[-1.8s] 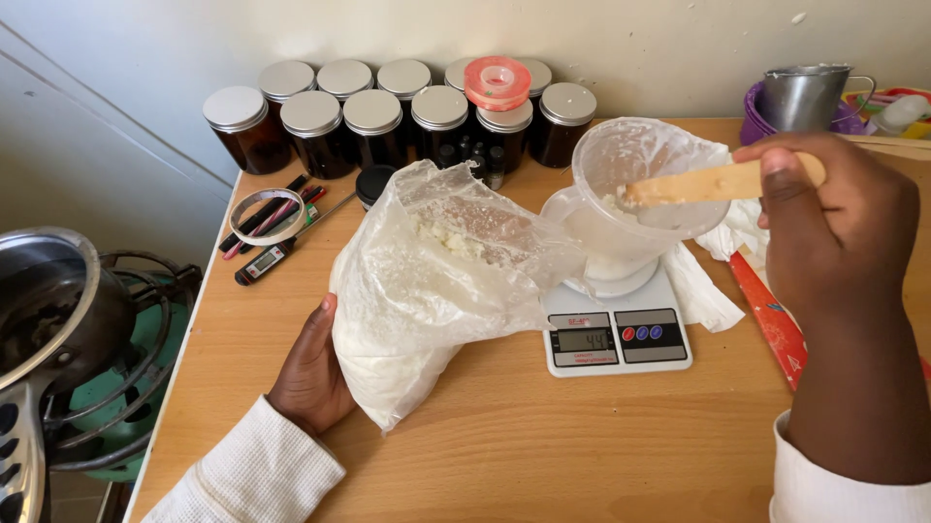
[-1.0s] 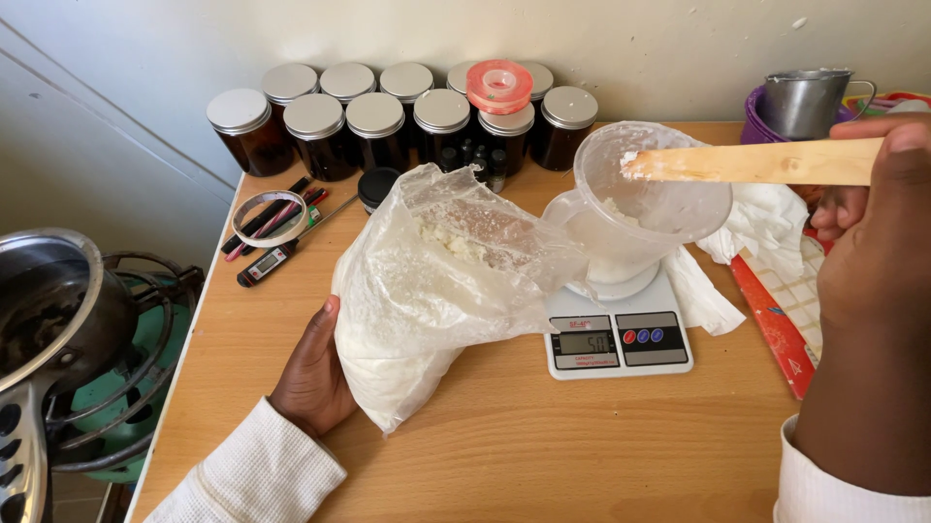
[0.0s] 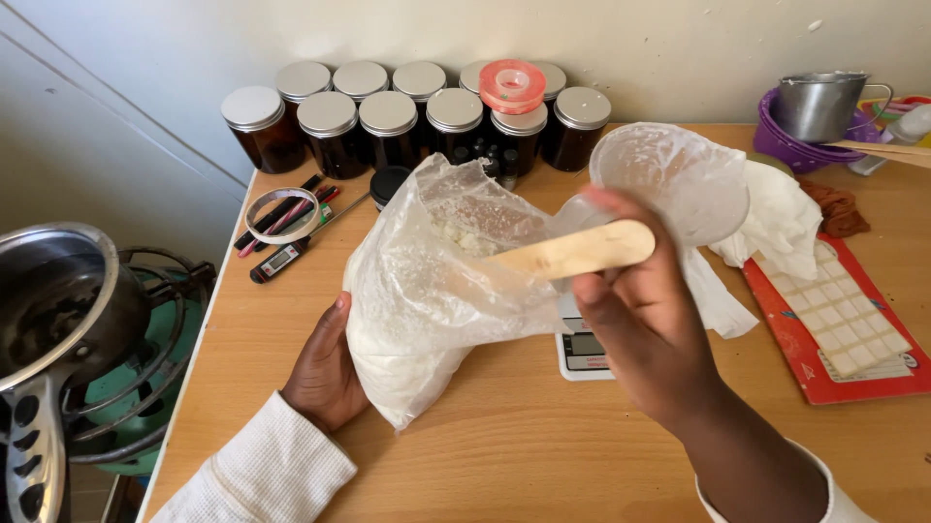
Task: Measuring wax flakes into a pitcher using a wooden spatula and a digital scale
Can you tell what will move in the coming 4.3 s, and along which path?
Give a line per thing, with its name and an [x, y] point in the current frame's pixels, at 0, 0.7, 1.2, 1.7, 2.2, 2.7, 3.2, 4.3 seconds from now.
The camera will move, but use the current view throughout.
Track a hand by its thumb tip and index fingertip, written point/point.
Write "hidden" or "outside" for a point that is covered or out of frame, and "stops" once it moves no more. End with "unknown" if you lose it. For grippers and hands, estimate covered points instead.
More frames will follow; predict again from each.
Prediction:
wooden spatula: [553, 257] [536, 115] hidden hidden hidden hidden [786, 61] hidden
clear plastic bag of white wax flakes: [441, 288] [451, 229] [662, 21] [776, 38] [708, 76] [701, 82] [702, 98] [709, 81]
left hand: [346, 298]/[389, 274] [373, 323]/[424, 270] [375, 336]/[404, 292] [385, 334]/[422, 316] [378, 328]/[420, 313] [384, 334]/[423, 319] [393, 338]/[428, 323] [400, 328]/[439, 316]
right hand: [591, 277]/[595, 205] [416, 350]/[508, 243] outside [837, 19]/[835, 45] [737, 107]/[755, 57] [719, 112]/[747, 101] [733, 143]/[766, 144] [797, 75]/[789, 66]

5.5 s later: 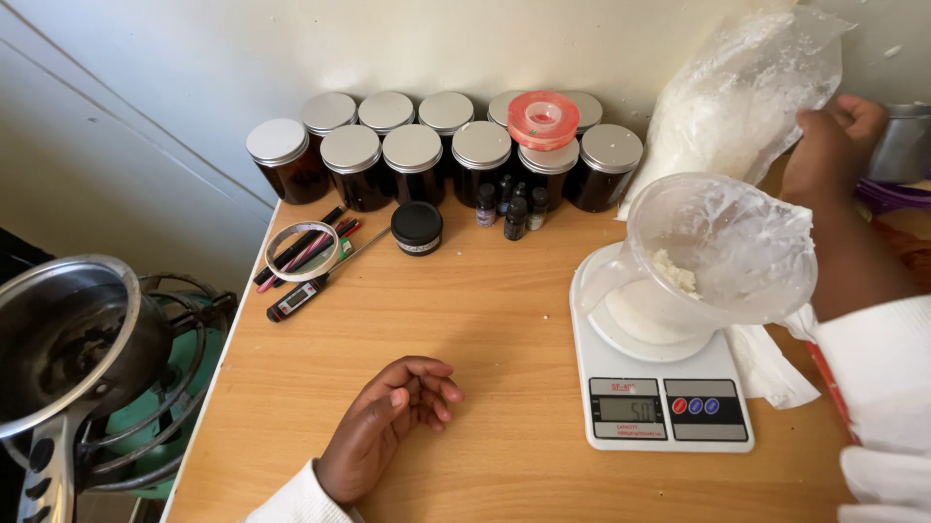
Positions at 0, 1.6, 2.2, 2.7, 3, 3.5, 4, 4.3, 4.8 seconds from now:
small crumpled white tissue: hidden hidden [512, 301] [542, 301] [525, 320] [519, 284] [486, 367] [524, 313] [530, 363]
left hand: [403, 391]/[448, 374] [411, 377]/[449, 365] stops

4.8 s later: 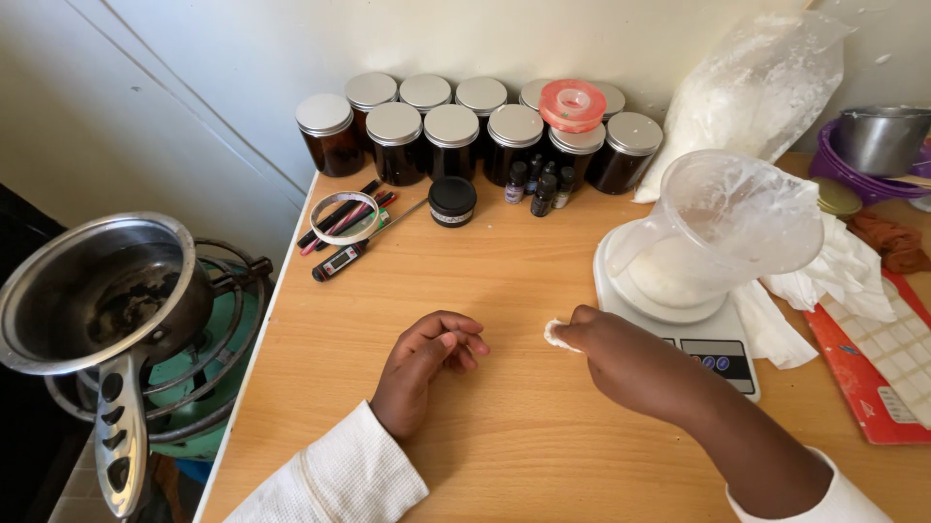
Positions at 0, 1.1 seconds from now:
right hand: [598, 348]/[551, 338] [571, 317]/[551, 307]

